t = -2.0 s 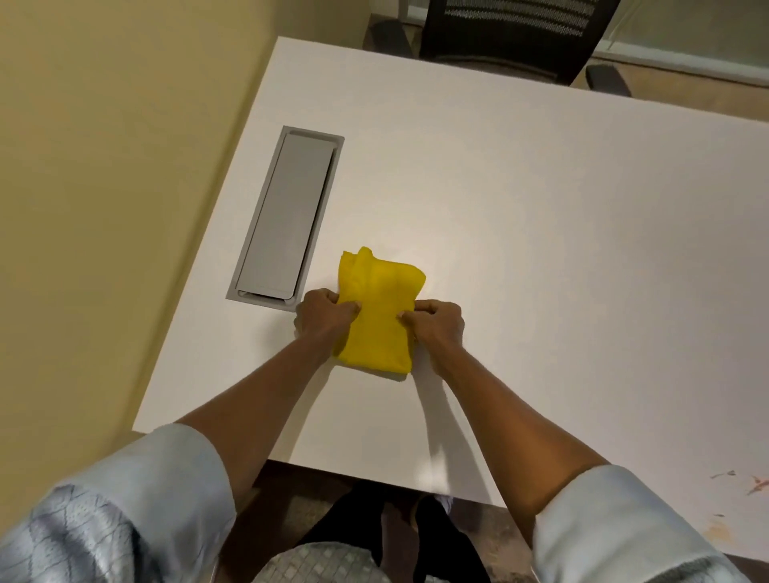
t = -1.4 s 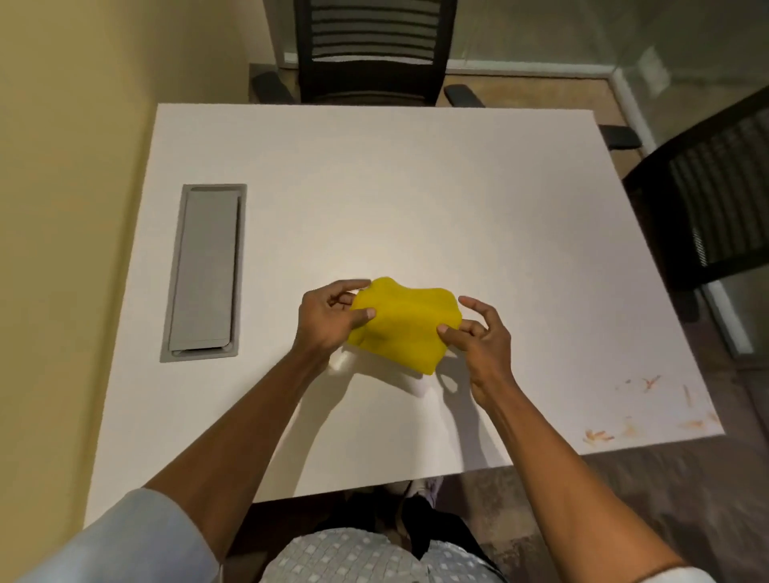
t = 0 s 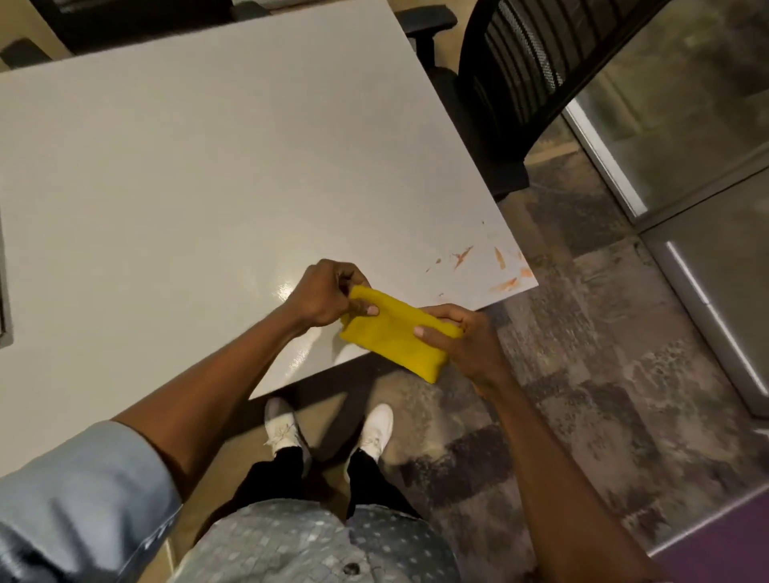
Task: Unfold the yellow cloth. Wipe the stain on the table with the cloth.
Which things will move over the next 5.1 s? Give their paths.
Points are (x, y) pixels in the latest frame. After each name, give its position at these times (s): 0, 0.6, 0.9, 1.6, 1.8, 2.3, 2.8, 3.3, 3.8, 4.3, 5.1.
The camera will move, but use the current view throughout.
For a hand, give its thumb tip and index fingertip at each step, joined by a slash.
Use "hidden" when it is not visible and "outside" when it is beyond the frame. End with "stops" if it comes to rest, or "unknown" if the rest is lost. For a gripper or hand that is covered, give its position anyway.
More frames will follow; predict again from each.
yellow cloth: (399, 332) (386, 334) (381, 346) (397, 333) (432, 310) (423, 308) (415, 295) (418, 294) (433, 299) (426, 309) (456, 294)
left hand: (377, 315)/(367, 298) (367, 324)/(362, 304) (377, 329)/(377, 310) (354, 359)/(339, 285) (354, 360)/(338, 284) (356, 361)/(339, 283) (356, 360)/(339, 281) (357, 360)/(341, 281) (388, 344)/(365, 267) stops
right hand: (419, 331)/(422, 314) (417, 348)/(426, 344) (383, 339)/(393, 313) (385, 361)/(377, 323) (414, 334)/(414, 294) (399, 328)/(402, 288) (393, 314)/(394, 276) (397, 313)/(398, 275) (414, 319)/(412, 280) (416, 334)/(401, 291) (437, 312)/(435, 275)

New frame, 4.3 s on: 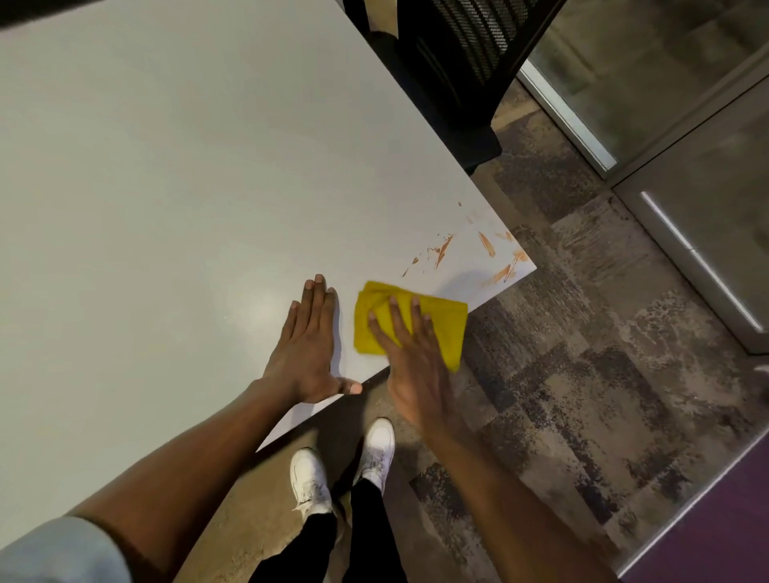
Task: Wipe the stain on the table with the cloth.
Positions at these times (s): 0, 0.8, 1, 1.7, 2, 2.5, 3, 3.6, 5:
yellow cloth: (411, 323) (444, 298) (412, 319) (448, 278) (414, 305) (420, 292) (414, 286) (457, 289) (433, 273)
left hand: (371, 383)/(323, 284) (371, 382)/(324, 282) (370, 382)/(323, 282) (374, 381)/(324, 283) (379, 383)/(326, 282) (393, 349)/(340, 258) (394, 349)/(341, 258) (409, 344)/(368, 251) (405, 315)/(357, 228)
right hand: (404, 356)/(377, 307) (425, 324)/(415, 280) (409, 352)/(379, 305) (425, 303)/(416, 258) (405, 339)/(383, 289) (411, 327)/(389, 277) (406, 323)/(383, 270) (442, 319)/(429, 270) (412, 300)/(405, 255)

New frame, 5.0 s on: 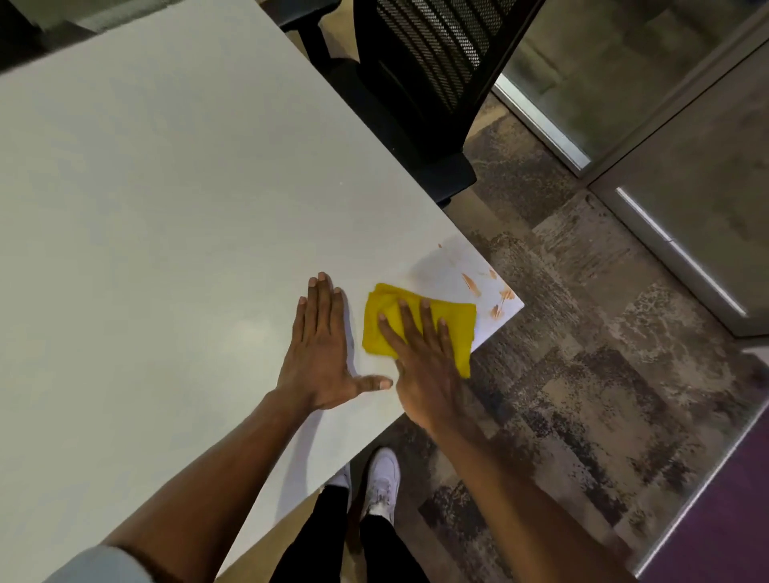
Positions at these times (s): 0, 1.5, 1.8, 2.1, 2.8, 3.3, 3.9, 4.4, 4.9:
yellow cloth: (419, 327) (421, 277) (462, 265) (433, 282) (465, 239) (473, 258) (478, 256) (484, 260) (456, 238)
left hand: (394, 381)/(335, 288) (409, 362)/(351, 279) (413, 343)/(363, 261) (414, 345)/(364, 259) (426, 348)/(370, 258) stops
right hand: (400, 356)/(388, 311) (409, 302)/(392, 259) (439, 284)/(433, 242) (422, 311)/(405, 265) (446, 256)/(440, 214) (456, 279)/(446, 236) (473, 277)/(453, 237) (483, 288)/(460, 246) (448, 267)/(426, 227)

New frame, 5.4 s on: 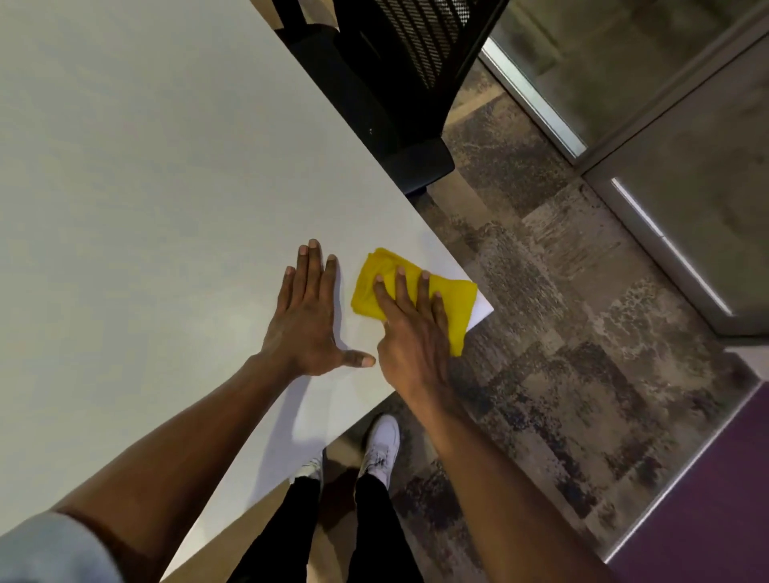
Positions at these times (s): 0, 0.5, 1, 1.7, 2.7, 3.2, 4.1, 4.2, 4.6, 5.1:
yellow cloth: (415, 298) (438, 320) (448, 318) (453, 343) (473, 328) (468, 320) (449, 271) (455, 297) (439, 253) (443, 260)
left hand: (380, 357)/(326, 252) (383, 360)/(332, 257) (389, 393)/(348, 285) (406, 403)/(374, 295) (424, 359)/(376, 295) (425, 357)/(377, 294) (404, 341)/(360, 299) (405, 340)/(360, 300) (406, 341)/(360, 302) (426, 330)/(377, 302)
right hand: (389, 334)/(382, 276) (413, 343)/(415, 293) (426, 342)/(427, 291) (454, 393)/(438, 330) (479, 375)/(453, 317) (466, 362)/(434, 310) (446, 301)/(419, 255) (462, 332)/(424, 287) (454, 283)/(411, 246) (470, 289)/(425, 251)

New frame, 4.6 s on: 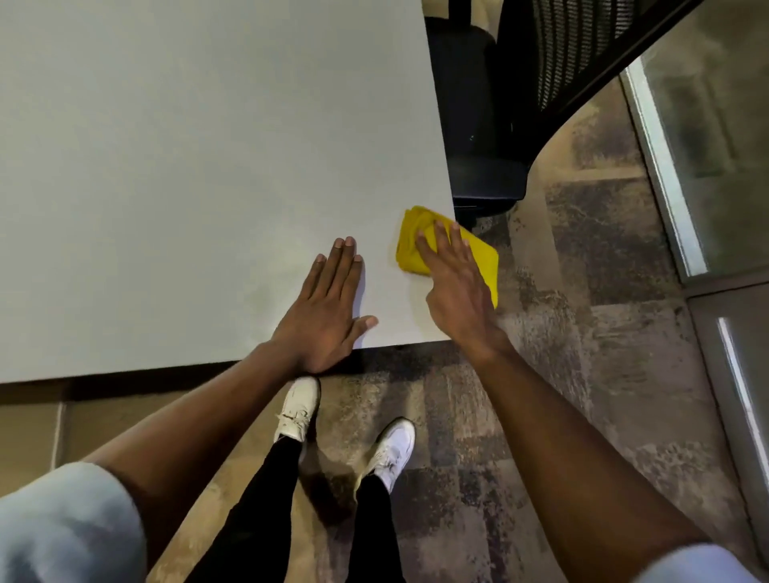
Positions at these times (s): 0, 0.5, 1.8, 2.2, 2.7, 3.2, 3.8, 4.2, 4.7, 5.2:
yellow cloth: (448, 252) (449, 261) (449, 255) (455, 329) (415, 354) (407, 403) (430, 353) (461, 345) (472, 341) (467, 341)
left hand: (371, 312)/(353, 256) (395, 314)/(367, 264) (396, 315)/(367, 264) (394, 315)/(370, 263) (390, 320)/(368, 267) (392, 322)/(370, 266) (387, 321)/(373, 270) stops
right hand: (448, 289)/(426, 233) (460, 303)/(435, 243) (455, 295)/(437, 234) (447, 371)/(445, 307) (390, 399)/(416, 344) (421, 408)/(422, 395) (403, 366)/(436, 351) (431, 355)/(469, 346) (450, 348)/(484, 340) (443, 348)/(475, 341)

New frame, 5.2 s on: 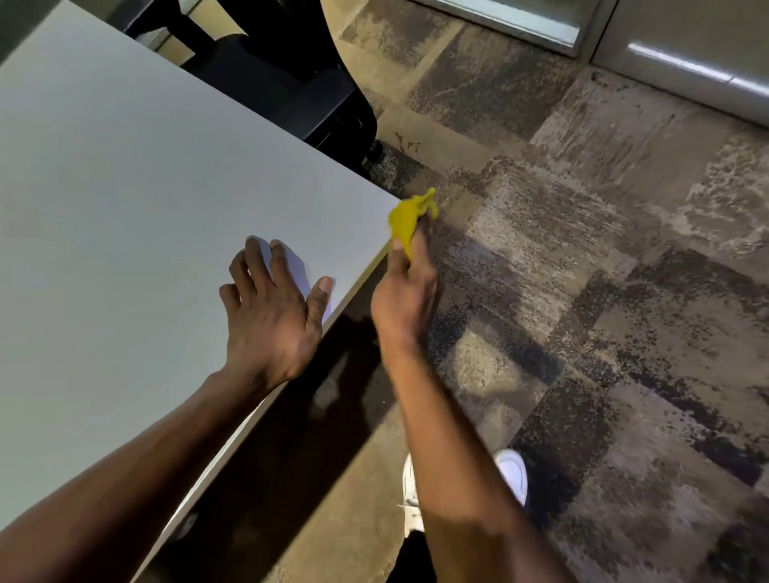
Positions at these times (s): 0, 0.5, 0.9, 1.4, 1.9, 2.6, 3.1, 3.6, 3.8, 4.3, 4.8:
yellow cloth: (411, 219) (399, 241) (370, 282) (372, 284) (380, 269) (422, 283) (461, 234) (412, 209) (429, 216) (437, 209) (425, 207)
left hand: (323, 277)/(274, 253) (323, 278)/(275, 253) (325, 279)/(276, 256) (326, 279)/(276, 254) (324, 276)/(273, 251) (368, 229)/(273, 240) (385, 219)/(288, 238) (385, 223)/(289, 240) (386, 219)/(289, 238) (384, 222)/(289, 233) (388, 213)/(290, 238)
right hand: (398, 246)/(420, 213) (384, 273)/(411, 236) (355, 321)/(377, 274) (354, 318)/(380, 269) (364, 300)/(389, 258) (429, 284)/(419, 258) (467, 213)/(452, 207) (418, 211)/(396, 204) (436, 211)/(412, 206) (433, 212)/(407, 202) (443, 218)/(414, 214)

